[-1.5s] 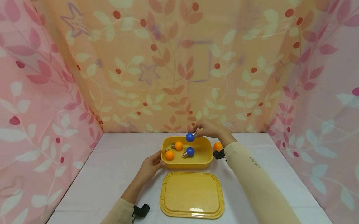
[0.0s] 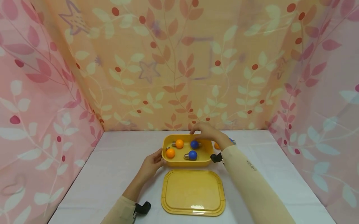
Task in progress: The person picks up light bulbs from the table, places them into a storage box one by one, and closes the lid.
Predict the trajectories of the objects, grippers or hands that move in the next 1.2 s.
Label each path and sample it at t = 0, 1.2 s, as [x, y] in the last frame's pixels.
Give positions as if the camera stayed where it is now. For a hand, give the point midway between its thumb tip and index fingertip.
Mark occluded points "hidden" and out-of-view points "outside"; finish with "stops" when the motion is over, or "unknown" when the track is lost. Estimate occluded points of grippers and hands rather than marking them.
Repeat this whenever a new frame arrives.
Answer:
right hand: [192, 137] [221, 135]

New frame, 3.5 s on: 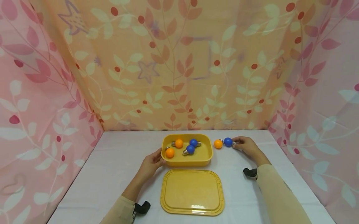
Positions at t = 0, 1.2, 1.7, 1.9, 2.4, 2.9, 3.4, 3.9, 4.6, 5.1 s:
blue light bulb: [229, 142] [223, 127] [208, 130] [203, 132] [190, 139] [182, 149] [178, 155] stops
right hand: [232, 143] [227, 127] [211, 129] [206, 130] [192, 137] [182, 145] [178, 152] [176, 151] [191, 136] [208, 131]

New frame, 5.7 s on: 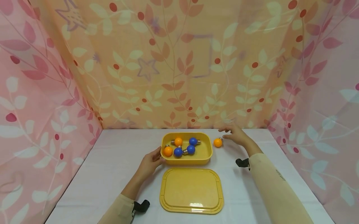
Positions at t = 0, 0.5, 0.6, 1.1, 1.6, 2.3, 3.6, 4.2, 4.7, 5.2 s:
orange light bulb: [218, 142] [218, 142] [218, 142] [218, 143] [220, 139] [216, 134] [197, 148] [198, 154] [203, 148] [204, 148]
right hand: [221, 134] [221, 139] [220, 140] [221, 143] [223, 139] [218, 133] [197, 145] [198, 151] [198, 151] [200, 146]

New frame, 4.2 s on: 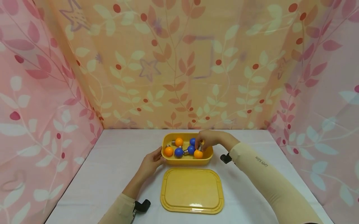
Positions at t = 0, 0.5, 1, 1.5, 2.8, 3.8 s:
orange light bulb: [199, 154] [204, 149] stops
right hand: [199, 152] [199, 151] [201, 146] [209, 145] [222, 167] [220, 187]

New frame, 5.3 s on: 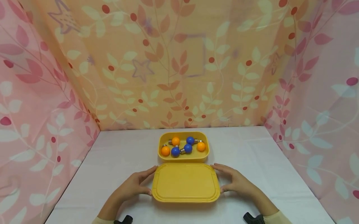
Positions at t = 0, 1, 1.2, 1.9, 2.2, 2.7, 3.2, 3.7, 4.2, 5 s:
yellow plastic lid: [186, 182] [184, 173] [184, 172] [185, 162] [185, 157] [185, 151] [183, 147] stops
left hand: [155, 180] [152, 172] [152, 170] [153, 163] [154, 161] [155, 158] [153, 154] stops
right hand: [215, 179] [213, 170] [213, 168] [215, 161] [215, 159] [215, 155] [214, 151] [214, 149] [214, 148] [215, 151]

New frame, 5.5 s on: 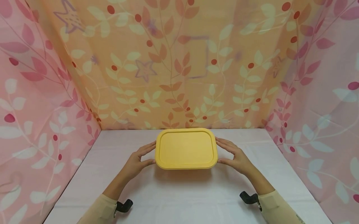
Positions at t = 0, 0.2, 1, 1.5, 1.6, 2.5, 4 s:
left hand: [155, 154] [155, 151] [156, 144] [157, 146] [157, 146] [159, 148] [158, 151]
right hand: [216, 152] [216, 150] [211, 145] [209, 146] [209, 146] [209, 149] [209, 151]

